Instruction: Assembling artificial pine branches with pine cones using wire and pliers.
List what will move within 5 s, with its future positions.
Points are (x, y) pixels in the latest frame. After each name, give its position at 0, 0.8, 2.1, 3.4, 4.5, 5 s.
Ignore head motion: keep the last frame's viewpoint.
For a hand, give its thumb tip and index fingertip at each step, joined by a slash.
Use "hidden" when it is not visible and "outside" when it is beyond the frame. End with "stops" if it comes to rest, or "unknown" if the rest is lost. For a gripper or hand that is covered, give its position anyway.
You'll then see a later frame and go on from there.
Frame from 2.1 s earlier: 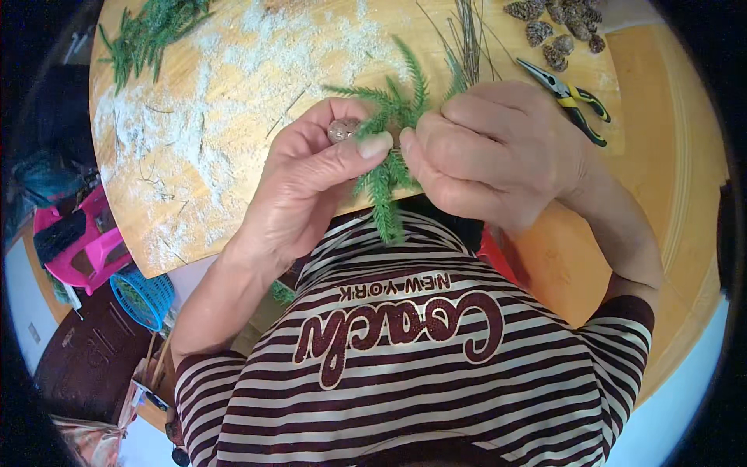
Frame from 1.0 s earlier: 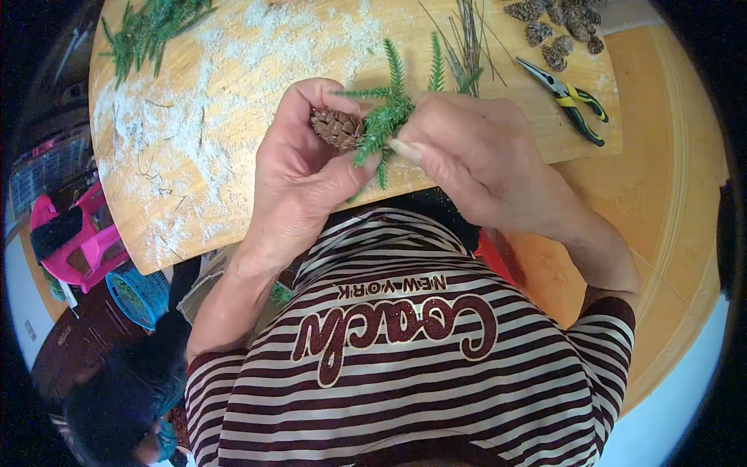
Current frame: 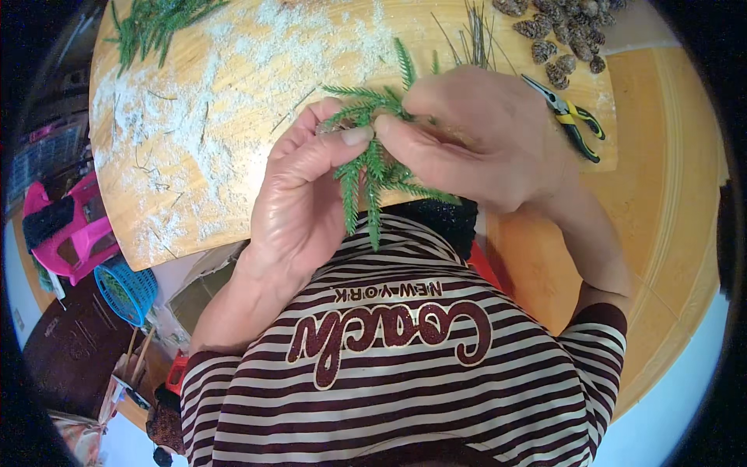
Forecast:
green pine sprig with pine cone: (373, 134) (383, 146) (377, 118) (373, 104) (328, 88) (312, 82)
left hand: (350, 133)/(353, 97) (369, 148)/(361, 115) (350, 117)/(356, 89) (365, 130)/(370, 107) (313, 103)/(310, 88) (288, 93)/(291, 82)
right hand: (425, 145)/(398, 129) (430, 170)/(425, 156) (419, 136)/(428, 120) (400, 141)/(402, 129) (551, 132)/(568, 105) (576, 149)/(589, 124)

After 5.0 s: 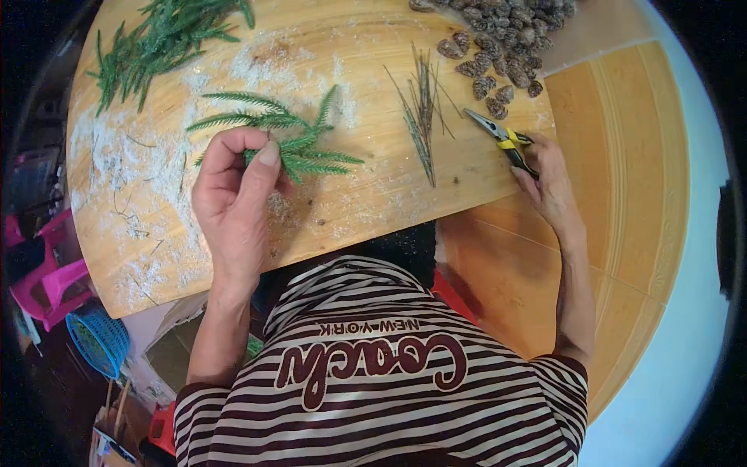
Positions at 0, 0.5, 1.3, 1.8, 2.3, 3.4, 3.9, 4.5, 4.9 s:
green pine sprig with pine cone: (286, 138) (286, 136) (270, 134) (270, 133) (281, 142) (289, 143) (301, 146) (328, 137) (331, 147)
yellow and black needle-nose pliers: (508, 139) (525, 158) (365, 178) (366, 175) (363, 172) (361, 168) (363, 171) (396, 177) (397, 187)
left hand: (266, 148)/(267, 138) (280, 147)/(281, 137) (285, 156)/(285, 152) (288, 158)/(288, 150) (282, 158)/(283, 153) (281, 151)/(284, 154) (279, 154)/(282, 156) (311, 153)/(313, 148) (325, 165)/(324, 157)
right hand: (519, 169)/(530, 144) (539, 179)/(535, 163) (413, 234)/(392, 203) (417, 230)/(392, 201) (412, 201)/(389, 178) (413, 205)/(388, 181) (415, 201)/(400, 185) (418, 230)/(410, 201) (422, 230)/(416, 204)

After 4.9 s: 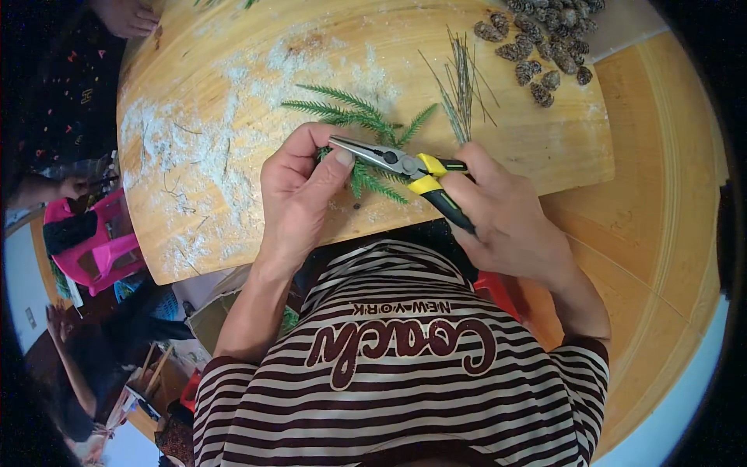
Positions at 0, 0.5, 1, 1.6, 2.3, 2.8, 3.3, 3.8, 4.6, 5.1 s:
green pine sprig with pine cone: (360, 133) (365, 143) (363, 135) (329, 108) (329, 112) (321, 117) (322, 117) (341, 123) (343, 160) (339, 155)
yellow and black needle-nose pliers: (424, 174) (447, 183) (454, 176) (438, 168) (426, 171) (428, 175) (413, 178) (434, 165) (441, 168) (414, 175)
left hand: (352, 151)/(354, 143) (346, 168)/(350, 151) (359, 166)/(358, 125) (349, 149)/(310, 89) (345, 151)/(295, 96) (346, 154)/(284, 98) (337, 157)/(283, 97) (331, 159)/(311, 60) (313, 152)/(334, 79) (319, 161)/(328, 87)
right hand: (458, 221)/(452, 194) (470, 233)/(456, 202) (486, 213)/(465, 194) (476, 219)/(446, 189) (467, 232)/(431, 188) (477, 250)/(425, 202) (459, 226)/(431, 201) (478, 217)/(450, 188) (481, 216)/(442, 184) (463, 219)/(433, 201)

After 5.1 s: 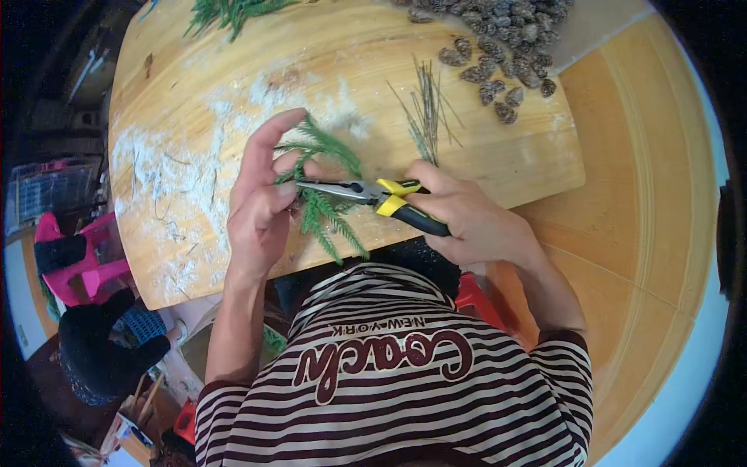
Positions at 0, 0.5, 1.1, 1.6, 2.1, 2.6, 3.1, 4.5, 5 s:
green pine sprig with pine cone: (315, 181) (277, 156) (259, 180) (261, 225) (213, 337) (167, 287) (164, 239) stops
yellow and black needle-nose pliers: (389, 197) (462, 148) (526, 147) (514, 142) (540, 159) stops
small brown pine cone: (451, 57) (451, 57) (451, 57) (451, 57) (451, 57) (451, 57) (451, 57) (391, 127) (312, 153)
left hand: (296, 187)/(304, 118) (268, 188)/(232, 122) (236, 213)/(235, 180) (251, 248)/(230, 214) (186, 331)/(189, 313) (139, 287)/(139, 269) (122, 217)/(113, 213) (386, 128)/(392, 106) (320, 157)/(324, 141)
right hand: (435, 235)/(406, 220) (460, 214)/(442, 189) (530, 180)/(540, 169) (518, 164)/(526, 141) (433, 129)/(444, 120) (437, 138)/(442, 130) (471, 92)/(472, 79) (404, 139)/(390, 109) (440, 117)/(460, 119)

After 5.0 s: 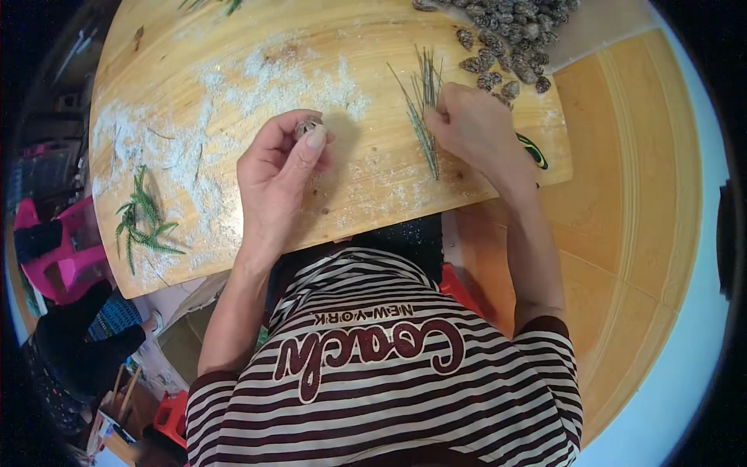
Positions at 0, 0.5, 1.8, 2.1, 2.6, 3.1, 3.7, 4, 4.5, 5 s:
small brown pine cone: (308, 130) (365, 119) (400, 91) (417, 103) (421, 125) (389, 105) (387, 126) (394, 128) (400, 133) (398, 142)
thin piece of wire: hidden hidden (455, 102) (434, 82) (413, 80) (461, 72) (408, 133) (413, 136) (416, 135) (417, 144)
left hand: (317, 132)/(321, 118) (375, 121)/(378, 113) (414, 95)/(414, 93) (434, 113)/(434, 99) (431, 135)/(430, 117) (408, 118)/(413, 99) (401, 143)/(398, 114) (406, 146)/(403, 117) (400, 134)/(406, 117) (392, 131)/(413, 121)
right hand: (435, 104)/(454, 107) (455, 110)/(460, 115) (462, 101)/(462, 110) (436, 90)/(427, 96) (419, 91)/(415, 97) (461, 65)/(453, 67) (426, 148)/(426, 145) (428, 150)/(432, 149) (429, 151)/(436, 151) (436, 161)/(440, 158)

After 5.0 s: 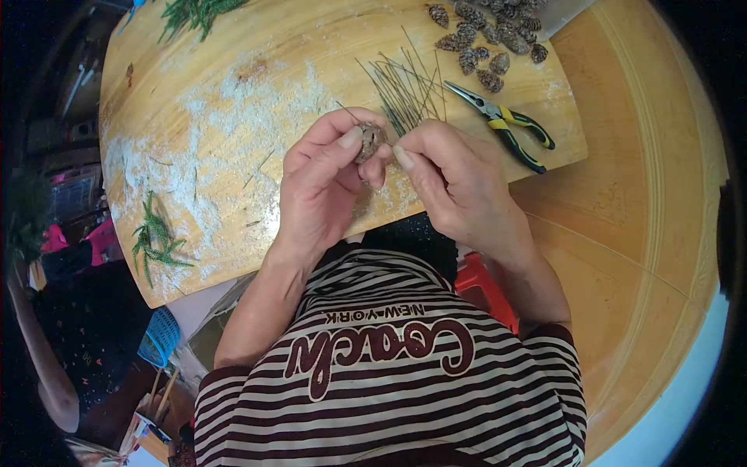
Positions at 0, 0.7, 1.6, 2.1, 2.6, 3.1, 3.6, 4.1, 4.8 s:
small brown pine cone: (366, 141) (387, 151) (365, 174) (357, 166) (349, 166) (328, 161) (347, 158) (359, 168) (369, 172)
thin piece of wire: (383, 141) (406, 146) (389, 177) (378, 176) (364, 178) (343, 151) (361, 149) (377, 182) (385, 176)
left hand: (352, 133)/(377, 117) (394, 150)/(404, 145) (384, 189)/(383, 175) (370, 176)/(385, 167) (347, 162)/(358, 152) (330, 161)/(339, 144) (354, 169)/(353, 147) (366, 179)/(373, 161) (377, 188)/(370, 154)
right hand: (408, 157)/(411, 153) (433, 169)/(442, 165) (371, 144)/(367, 149) (353, 125)/(363, 138) (343, 122)/(356, 137) (359, 190)/(397, 199) (373, 190)/(391, 186) (370, 153)/(390, 174) (374, 144)/(396, 167)

